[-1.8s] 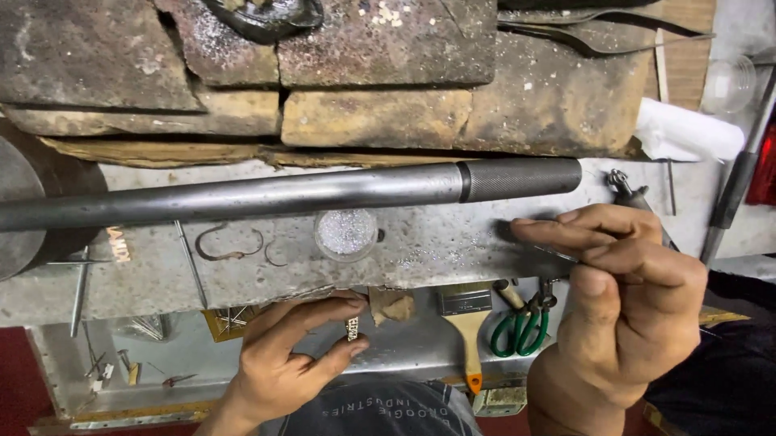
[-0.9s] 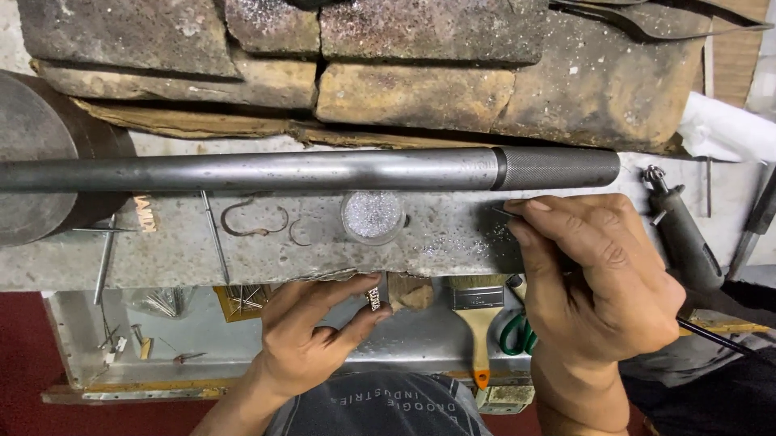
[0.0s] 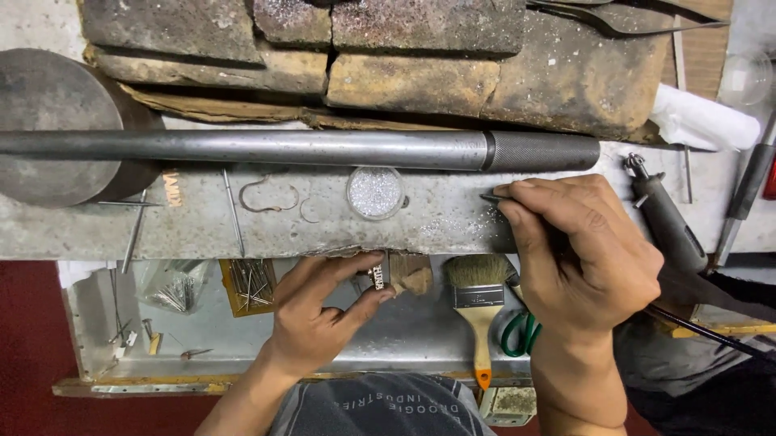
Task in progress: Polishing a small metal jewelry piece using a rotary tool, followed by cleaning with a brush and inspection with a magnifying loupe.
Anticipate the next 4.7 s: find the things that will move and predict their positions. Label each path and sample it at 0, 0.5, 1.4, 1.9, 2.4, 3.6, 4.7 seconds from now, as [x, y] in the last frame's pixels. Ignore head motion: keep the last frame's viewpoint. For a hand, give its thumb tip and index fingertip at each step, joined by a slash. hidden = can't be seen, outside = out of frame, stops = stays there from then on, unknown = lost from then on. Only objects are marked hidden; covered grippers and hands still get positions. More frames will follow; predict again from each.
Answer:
gold lettered ring: [377, 277] [378, 278] [382, 284] [386, 313] [392, 309] stops
short thin metal pick: [492, 199] [495, 204] [415, 299] [412, 327] [412, 317] stops
left hand: [385, 295]/[369, 258] [387, 293]/[371, 257] [394, 297]/[378, 264] [391, 313]/[387, 294] [397, 306]/[391, 296] stops
right hand: [509, 194]/[518, 193] [517, 203]/[526, 199] [427, 300]/[435, 290] [423, 330]/[429, 316] [419, 317]/[430, 305] stops

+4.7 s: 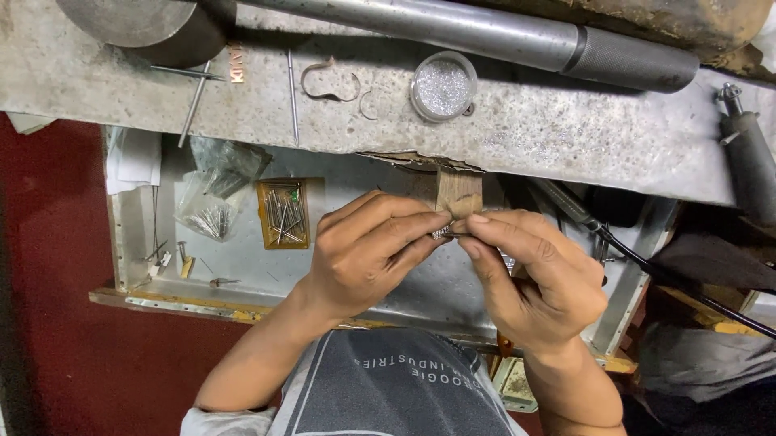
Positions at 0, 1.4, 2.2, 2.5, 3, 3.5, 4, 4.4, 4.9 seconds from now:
gold lettered ring: [441, 230] [477, 286] [478, 297] [472, 283] [434, 212] [440, 218] stops
short thin metal pick: [460, 235] [525, 305] [526, 316] [525, 328] [499, 242] [482, 223] [469, 221] stops
left hand: [444, 228]/[443, 213] [491, 304]/[471, 283] [506, 327]/[466, 305] [490, 300]/[461, 286] [445, 230]/[428, 218] [447, 228]/[437, 206] [438, 228]/[434, 206] stops
right hand: [462, 238]/[477, 224] [558, 327]/[555, 320] [562, 341]/[560, 332] [558, 354]/[558, 348] [518, 251]/[534, 246] [488, 232]/[494, 225] [479, 224]/[483, 208] stops

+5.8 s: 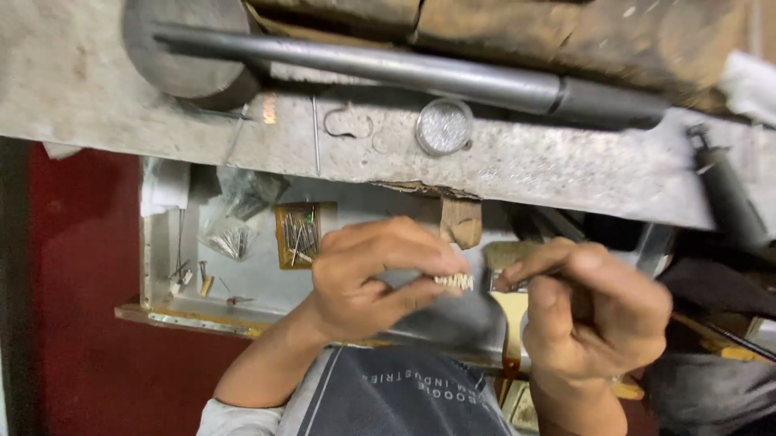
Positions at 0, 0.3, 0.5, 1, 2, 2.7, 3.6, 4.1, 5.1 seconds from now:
gold lettered ring: [455, 281] [495, 362] [495, 376] [491, 378] [502, 367] [508, 361] [515, 373] [500, 369] [381, 275]
left hand: [458, 294]/[452, 268] [503, 388]/[496, 350] [500, 404]/[498, 372] [493, 408]/[496, 369] [496, 381]/[510, 339] [495, 378]/[521, 330] [508, 391]/[504, 373] [504, 387]/[496, 361] [387, 287]/[385, 265]
right hand: [541, 275]/[547, 267] [517, 359]/[524, 321] [517, 373]/[528, 345] [507, 376]/[524, 351] [509, 376]/[524, 348] [507, 370]/[524, 349] [546, 361]/[519, 342] [527, 371]/[515, 344] [608, 222]/[607, 229]

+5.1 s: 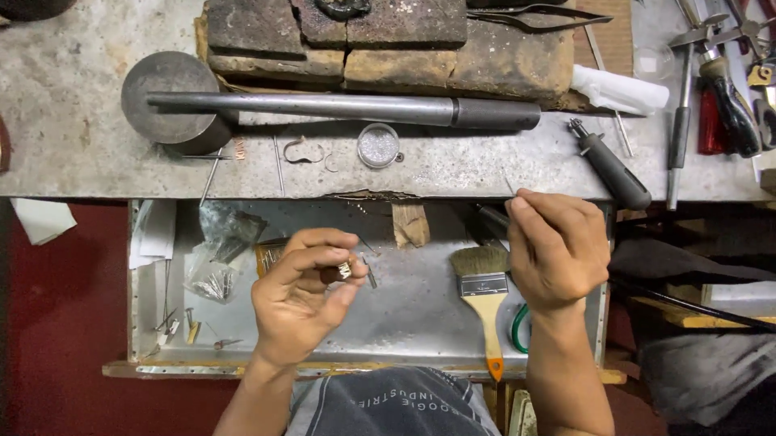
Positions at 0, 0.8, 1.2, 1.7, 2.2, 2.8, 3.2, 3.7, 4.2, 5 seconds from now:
gold lettered ring: [344, 270] [236, 270] [257, 275] [357, 273] [403, 248] [460, 270] [411, 245] [426, 262] [465, 272] [400, 299]
rotary handpiece with black flexible shaft: [493, 218] [507, 225] [515, 240] [375, 336] [396, 336] [429, 352] [420, 327] [414, 332] [442, 343] [382, 377]
black-handled chuck key: [611, 167] [611, 167] [611, 167] [611, 167] [542, 267] [499, 345] [477, 343] [477, 363] [532, 369] [477, 389]
short dark burr bit: hidden hidden hidden [348, 324] [387, 315] [410, 335] hidden hidden hidden [528, 179]
left hand: [352, 282]/[346, 259] [274, 281]/[253, 274] [318, 299]/[267, 273] [408, 315]/[375, 289] [386, 322]/[403, 267] [409, 337]/[453, 282] [429, 302]/[412, 253] [432, 312]/[427, 278] [465, 334]/[466, 327] [411, 354]/[404, 307]
right hand: [517, 199]/[516, 204] [527, 232]/[534, 236] [521, 252]/[533, 241] [477, 303]/[483, 295] [558, 285]/[575, 256] [499, 362]/[499, 319] [488, 377]/[490, 311] [475, 404]/[489, 344] [479, 407]/[481, 358] [526, 220]/[533, 197]

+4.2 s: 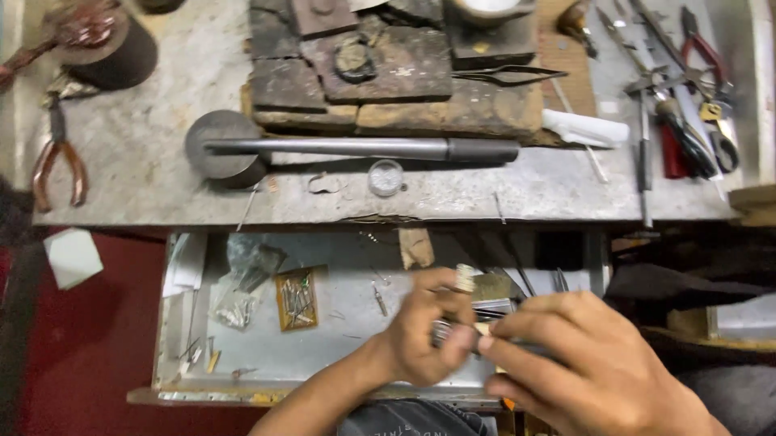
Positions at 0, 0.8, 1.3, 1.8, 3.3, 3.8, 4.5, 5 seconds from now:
gold lettered ring: [464, 279] [408, 300] [385, 373] [379, 369] [493, 284] [483, 271] [483, 270] [489, 275]
rotary handpiece with black flexible shaft: [444, 333] [396, 356] [360, 425] [351, 421] [453, 339] [445, 326] stops
black-handled chuck key: [521, 349] [479, 378] hidden hidden hidden hidden [514, 344] [516, 347]
long thin steel bit: [302, 195] [302, 195] [302, 195] [301, 192] hidden hidden [453, 335] [459, 344]
left hand: [467, 333]/[469, 330] [419, 351]/[411, 306] [394, 424]/[384, 381] [384, 419]/[376, 374] [490, 343]/[481, 291] [474, 327]/[474, 282] [472, 321]/[475, 280] [478, 327]/[480, 283]
right hand: [478, 387]/[477, 341] [516, 233]/[519, 213] [292, 246]/[294, 236] [303, 213]/[293, 217] [462, 394]/[455, 376] [457, 369]/[456, 344] [498, 371]/[504, 306] [508, 363]/[504, 309]

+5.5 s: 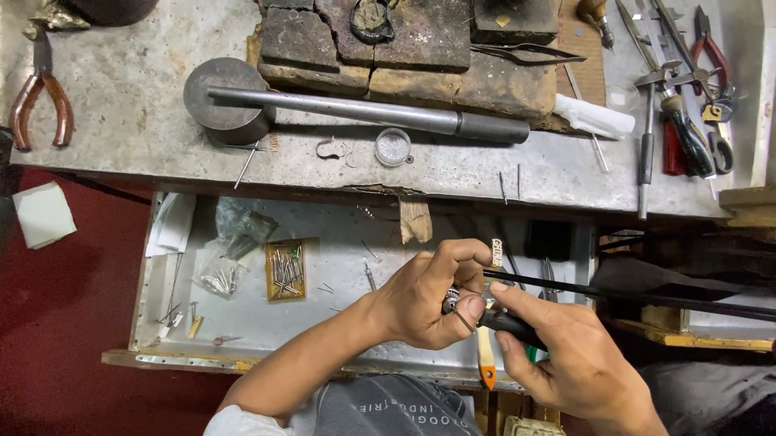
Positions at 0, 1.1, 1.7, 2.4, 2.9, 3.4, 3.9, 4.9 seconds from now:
gold lettered ring: [496, 253] [501, 254] [426, 299] [406, 364] [422, 346] [434, 309] [438, 307] [515, 267]
rotary handpiece with black flexible shaft: [451, 300] [454, 301] [400, 337] [375, 396] [383, 383] [403, 345] [416, 341] [469, 311]
black-handled chuck key: [512, 326] [578, 372] [393, 246] [351, 176] [324, 130] [607, 260] [563, 315] [543, 375]
long thin steel bit: [462, 320] [432, 293] [328, 200] [299, 158] stops
thicker steel bit: [245, 166] [245, 166] [245, 166] [248, 155] [267, 132] [536, 238] [517, 266] hidden
left hand: [478, 302]/[486, 260] [476, 299]/[487, 257] [419, 333]/[420, 304] [398, 396]/[404, 382] [409, 379]/[413, 354] [423, 342]/[433, 318] [436, 340]/[444, 317] [505, 330]/[500, 273]
right hand: [501, 337]/[502, 288] [523, 318]/[535, 317] [361, 241]/[360, 213] [234, 192]/[229, 182] [286, 130]/[287, 127] [531, 246]/[539, 219] [502, 268]/[520, 258] [484, 324]/[499, 302]

